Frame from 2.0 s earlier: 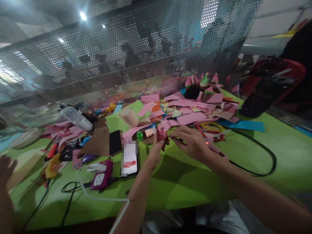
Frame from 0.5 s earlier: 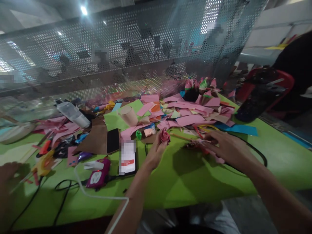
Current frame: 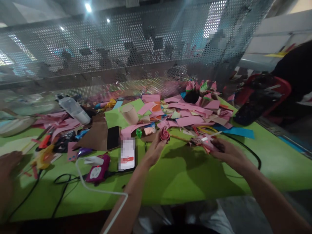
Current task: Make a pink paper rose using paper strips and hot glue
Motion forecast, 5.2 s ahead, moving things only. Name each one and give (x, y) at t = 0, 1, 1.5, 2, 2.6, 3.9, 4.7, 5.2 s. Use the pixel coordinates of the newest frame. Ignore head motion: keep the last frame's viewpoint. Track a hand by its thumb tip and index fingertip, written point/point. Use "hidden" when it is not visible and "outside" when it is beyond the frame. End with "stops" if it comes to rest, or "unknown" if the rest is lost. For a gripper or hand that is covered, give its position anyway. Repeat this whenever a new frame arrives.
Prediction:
pink hot glue gun: (205, 142) (193, 139) (193, 139) (193, 140) (197, 153) (184, 154) stops
right hand: (209, 150)/(209, 145) (191, 149)/(183, 144) (192, 147)/(190, 147) (192, 148)/(195, 152) (199, 157)/(207, 163) (174, 141)/(172, 143) (177, 140)/(173, 144) (178, 141)/(172, 143)

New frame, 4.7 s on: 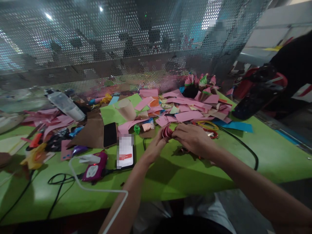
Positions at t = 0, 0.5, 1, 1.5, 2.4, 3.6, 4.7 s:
pink hot glue gun: (186, 151) (186, 151) (186, 151) (186, 151) (186, 151) (206, 139) (201, 138)
right hand: (177, 135)/(172, 140) (177, 137)/(171, 139) (175, 138)/(171, 140) (175, 138)/(170, 140) (181, 139)/(178, 140) (207, 151)/(203, 145) (193, 149)/(182, 142)

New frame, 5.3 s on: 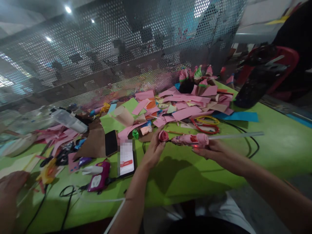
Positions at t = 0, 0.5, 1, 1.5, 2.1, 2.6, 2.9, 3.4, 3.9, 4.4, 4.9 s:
pink hot glue gun: (194, 140) (194, 141) (204, 143) (200, 143) (206, 142) stops
right hand: (190, 149)/(179, 142) (189, 150)/(179, 143) (201, 152)/(205, 156) (206, 145)/(212, 146) (174, 142)/(167, 143) (173, 142)/(168, 143) (172, 143)/(166, 143) (172, 143)/(167, 143) (174, 141)/(169, 141) stops

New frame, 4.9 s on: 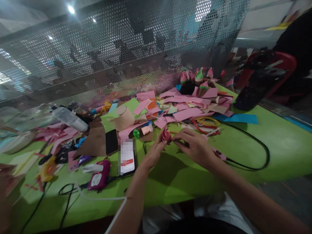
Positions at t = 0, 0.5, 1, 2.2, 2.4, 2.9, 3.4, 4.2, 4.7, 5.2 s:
left hand: (167, 140)/(166, 128) (167, 141)/(168, 129) (166, 140)/(168, 131) (166, 139)/(170, 133) (166, 139)/(171, 135) (167, 140)/(170, 132) (168, 141)/(169, 130) (169, 143)/(169, 127) (166, 141)/(166, 130) (164, 141)/(164, 128)
right hand: (175, 140)/(171, 141) (175, 143)/(171, 144) (175, 143)/(170, 143) (175, 143)/(170, 143) (175, 143)/(171, 143) (175, 144)/(170, 144) (175, 143)/(172, 143) (174, 146)/(171, 139) (174, 138)/(171, 137) (166, 136)/(164, 138)

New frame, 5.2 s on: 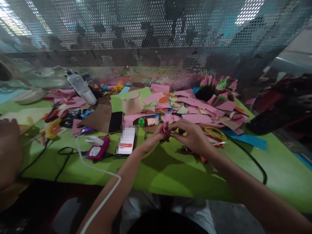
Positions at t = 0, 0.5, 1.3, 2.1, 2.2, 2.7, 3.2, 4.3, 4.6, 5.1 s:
right hand: (171, 132)/(168, 133) (186, 129)/(180, 130) (175, 134)/(172, 135) (175, 134)/(173, 136) (175, 134)/(172, 136) (174, 134)/(173, 136) (175, 135)/(173, 137) (173, 137)/(172, 139) stops

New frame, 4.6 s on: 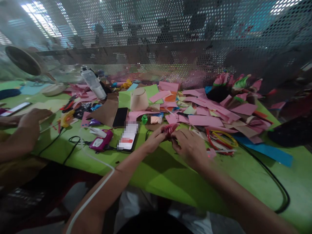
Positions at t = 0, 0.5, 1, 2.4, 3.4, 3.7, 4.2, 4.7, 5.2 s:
left hand: (170, 134)/(173, 129) (168, 133)/(172, 130) (167, 136)/(173, 130) (167, 134)/(173, 128) (166, 132)/(171, 123) (167, 137)/(171, 123) (164, 136)/(168, 119) (163, 136)/(168, 118) (165, 139)/(168, 118)
right hand: (174, 138)/(172, 139) (175, 138)/(172, 139) (174, 138)/(172, 139) (175, 138)/(173, 139) (175, 136)/(171, 135) stops

